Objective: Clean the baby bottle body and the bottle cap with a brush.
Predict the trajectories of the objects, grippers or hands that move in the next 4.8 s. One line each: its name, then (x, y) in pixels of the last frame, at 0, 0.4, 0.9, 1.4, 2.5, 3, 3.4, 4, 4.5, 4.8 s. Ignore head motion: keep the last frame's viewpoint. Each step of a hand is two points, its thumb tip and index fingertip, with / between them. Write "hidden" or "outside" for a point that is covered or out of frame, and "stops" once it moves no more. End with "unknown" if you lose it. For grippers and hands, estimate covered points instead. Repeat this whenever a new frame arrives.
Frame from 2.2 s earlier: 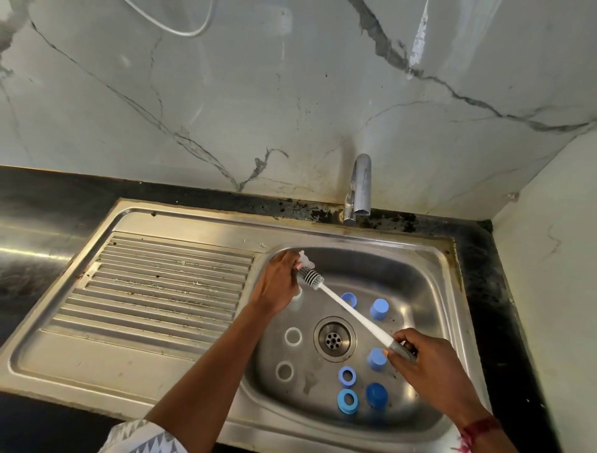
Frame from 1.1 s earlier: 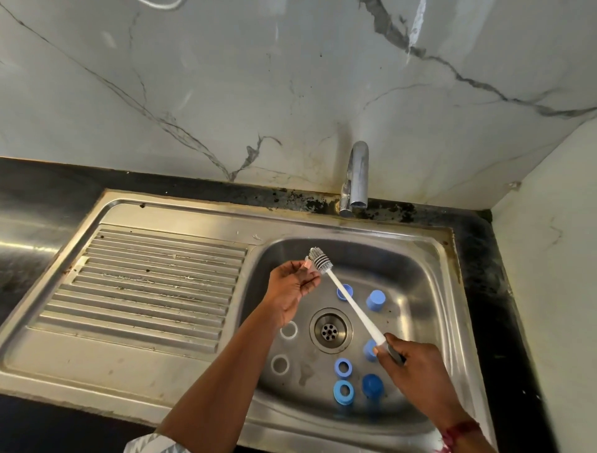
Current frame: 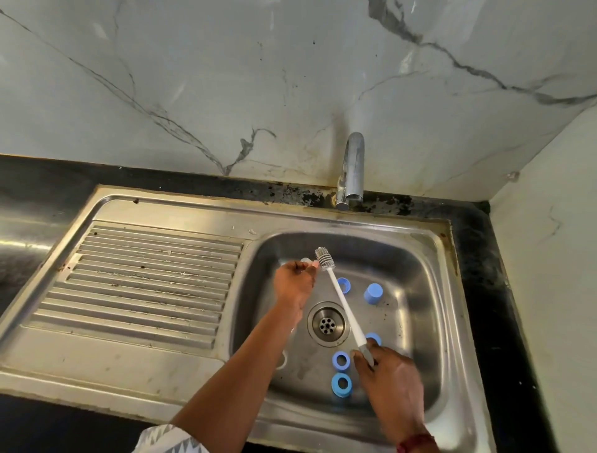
white bottle brush with grey bristles: (348, 311) (362, 324) (364, 321) (362, 320) (369, 319) (373, 313) (371, 311) (361, 310) (353, 311) (346, 315)
clear silicone bottle nipple: (307, 262) (329, 290) (314, 282) hidden (313, 282) (313, 282) (313, 282) hidden hidden hidden
blue bottle collar ring: (342, 286) (342, 286) (342, 286) (342, 286) (342, 286) (345, 284) (343, 291) (300, 260) (298, 257) (300, 255)
left hand: (318, 264)/(316, 269) (324, 289)/(326, 293) (316, 282)/(318, 286) (318, 280)/(321, 289) (327, 291)/(327, 292) (353, 291)/(339, 279) (352, 291)/(339, 293) (295, 253)/(306, 258) (296, 252)/(305, 255) (302, 237)/(306, 247)
right hand: (354, 352)/(360, 361) (364, 355)/(368, 375) (364, 346)/(370, 360) (361, 345)/(367, 361) (368, 343)/(371, 353) (372, 339)/(377, 346) (371, 333)/(374, 350) (376, 359)/(375, 342) (394, 344)/(388, 331) (373, 352)/(374, 344)

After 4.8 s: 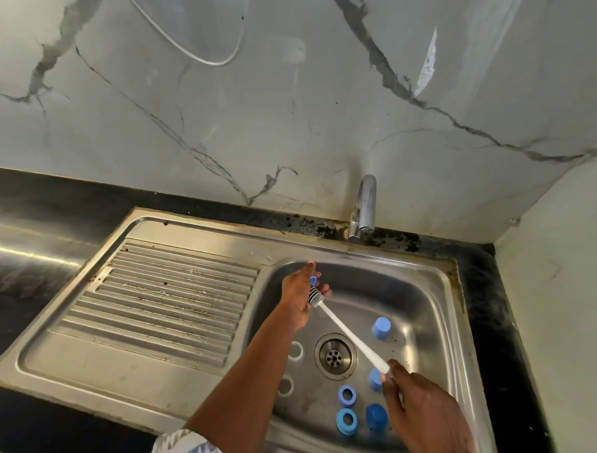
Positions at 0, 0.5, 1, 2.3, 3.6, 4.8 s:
left hand: (317, 264)/(319, 274) (318, 266)/(324, 270) (310, 271)/(315, 272) (311, 266)/(313, 265) (292, 266)/(310, 274) (306, 273)/(308, 283)
right hand: (380, 378)/(381, 372) (382, 376)/(381, 378) (373, 380)/(374, 377) (368, 375)/(371, 377) (383, 365)/(385, 376) (382, 373)/(381, 381)

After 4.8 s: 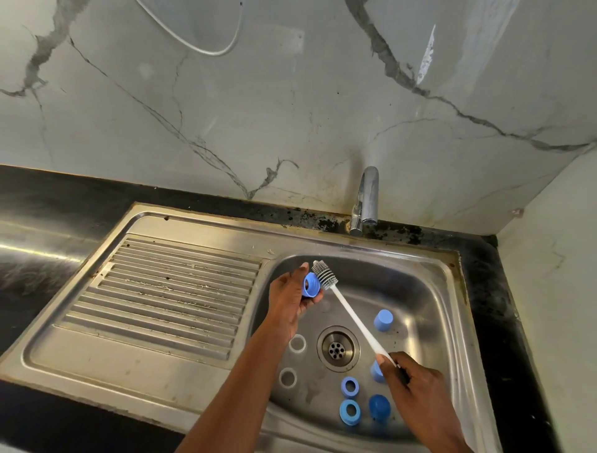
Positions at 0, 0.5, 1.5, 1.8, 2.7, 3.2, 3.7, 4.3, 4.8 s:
white bottle brush with grey bristles: (359, 323) (367, 320) (367, 328) (375, 317) (365, 314) (357, 296) (354, 296) (365, 311) (385, 329)
blue bottle collar ring: (311, 285) (308, 283) (308, 280) (316, 279) (315, 251) (302, 251) (299, 255) (308, 281) (326, 277)
left hand: (308, 267)/(310, 277) (307, 283)/(304, 281) (303, 283)/(302, 290) (313, 283)/(312, 288) (311, 259)/(313, 261) (298, 251)/(300, 257) (290, 256)/(295, 261) (302, 272)/(308, 276) (320, 272)/(326, 275)
right hand: (385, 364)/(384, 372) (397, 363)/(392, 364) (403, 352)/(399, 358) (405, 350)/(405, 357) (389, 339)/(400, 360) (389, 314)/(397, 324) (388, 314)/(396, 326) (393, 340)/(401, 356) (416, 367)/(423, 386)

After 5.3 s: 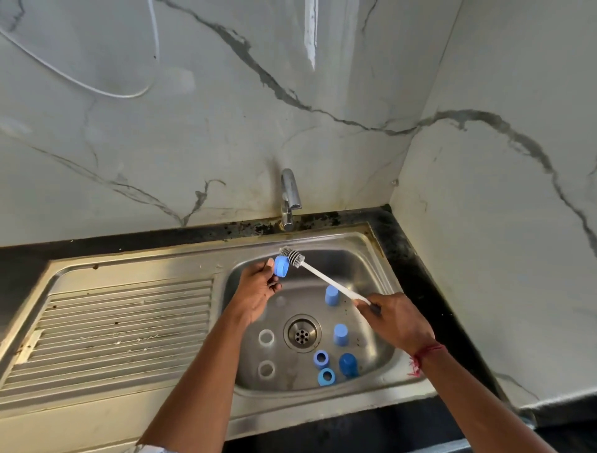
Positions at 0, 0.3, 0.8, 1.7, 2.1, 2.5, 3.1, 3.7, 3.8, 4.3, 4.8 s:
white bottle brush with grey bristles: (332, 283) (333, 280) (326, 267) (323, 277) (324, 268) (320, 267) (317, 273) (318, 275) (315, 277) (310, 282) (311, 280)
blue bottle collar ring: (281, 266) (280, 262) (274, 245) (273, 246) (273, 259) (271, 258) (262, 255) (263, 264) (263, 263) (265, 264) (266, 257)
left hand: (275, 263)/(280, 265) (274, 259)/(279, 262) (266, 244)/(270, 247) (269, 249)/(272, 253) (267, 256)/(272, 258) (267, 256)/(271, 257) (254, 254)/(260, 258) (263, 262)/(264, 261) (267, 264)/(266, 262) (255, 258)/(265, 258) (259, 252)/(269, 253)
right hand: (358, 300)/(368, 313) (359, 297)/(374, 312) (351, 283)/(375, 298) (350, 288)/(370, 304) (347, 281)/(371, 296) (345, 281)/(366, 295) (342, 286)/(361, 302) (342, 295)/(359, 312) (340, 299)/(356, 315) (333, 306)/(344, 321) (332, 303)/(342, 317)

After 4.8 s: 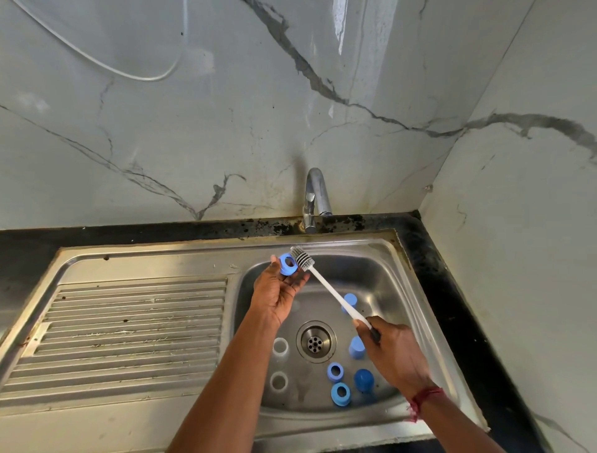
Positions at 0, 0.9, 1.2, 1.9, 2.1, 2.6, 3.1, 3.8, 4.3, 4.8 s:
white bottle brush with grey bristles: (336, 295) (317, 303) (318, 298) (323, 328) (333, 319) (350, 299) (352, 287) (358, 287) (367, 289) (361, 298)
blue bottle collar ring: (287, 264) (281, 271) (286, 270) (277, 285) (302, 295) (317, 300) (326, 305) stops
light blue bottle cap: (349, 303) (349, 303) (349, 303) (349, 303) (349, 303) (349, 303) (349, 303) (349, 303) (352, 301) (333, 293)
left hand: (280, 258)/(290, 260) (279, 259)/(284, 260) (281, 264)/(287, 262) (270, 282)/(282, 280) (296, 285)/(305, 285) (314, 287)/(318, 296) (334, 306)/(320, 291) (341, 311)/(330, 290) (358, 302)/(351, 294) (330, 291)/(322, 287)
right hand: (359, 324)/(368, 338) (341, 335)/(356, 355) (338, 327)/(354, 348) (345, 360)/(356, 382) (356, 349)/(366, 371) (363, 319)/(370, 341) (361, 310)/(364, 329) (365, 313)/(368, 330) (375, 313)/(373, 335) (368, 324)/(367, 344)

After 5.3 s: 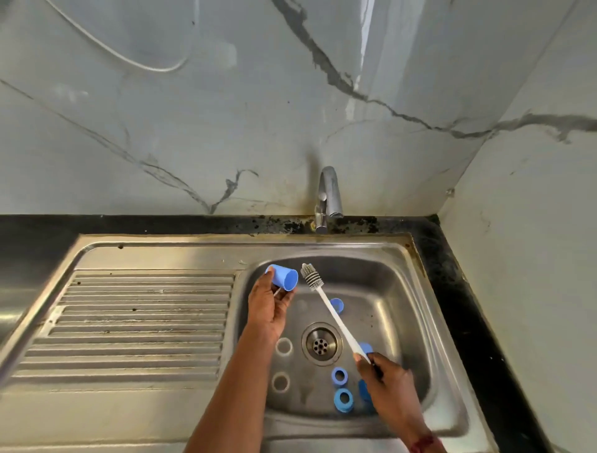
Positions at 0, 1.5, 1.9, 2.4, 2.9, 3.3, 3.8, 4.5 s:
white bottle brush with grey bristles: (339, 320) (322, 292) (327, 294) (317, 292) (318, 294) (313, 286) (319, 302) (312, 295)
light blue bottle cap: (283, 277) (282, 255) (284, 259) (268, 262) (263, 265) (266, 258) (272, 271) (263, 262)
left hand: (274, 269)/(277, 270) (289, 236)/(282, 242) (291, 248)/(283, 243) (274, 252)/(264, 246) (270, 255)/(258, 249) (275, 246)/(264, 241) (278, 254)/(268, 253) (269, 250)/(258, 244)
right hand: (356, 359)/(362, 379) (349, 315)/(358, 319) (351, 313)/(372, 335) (344, 317)/(351, 312) (349, 313)/(353, 308) (344, 307)/(345, 310) (348, 315)/(367, 339) (338, 311)/(358, 338)

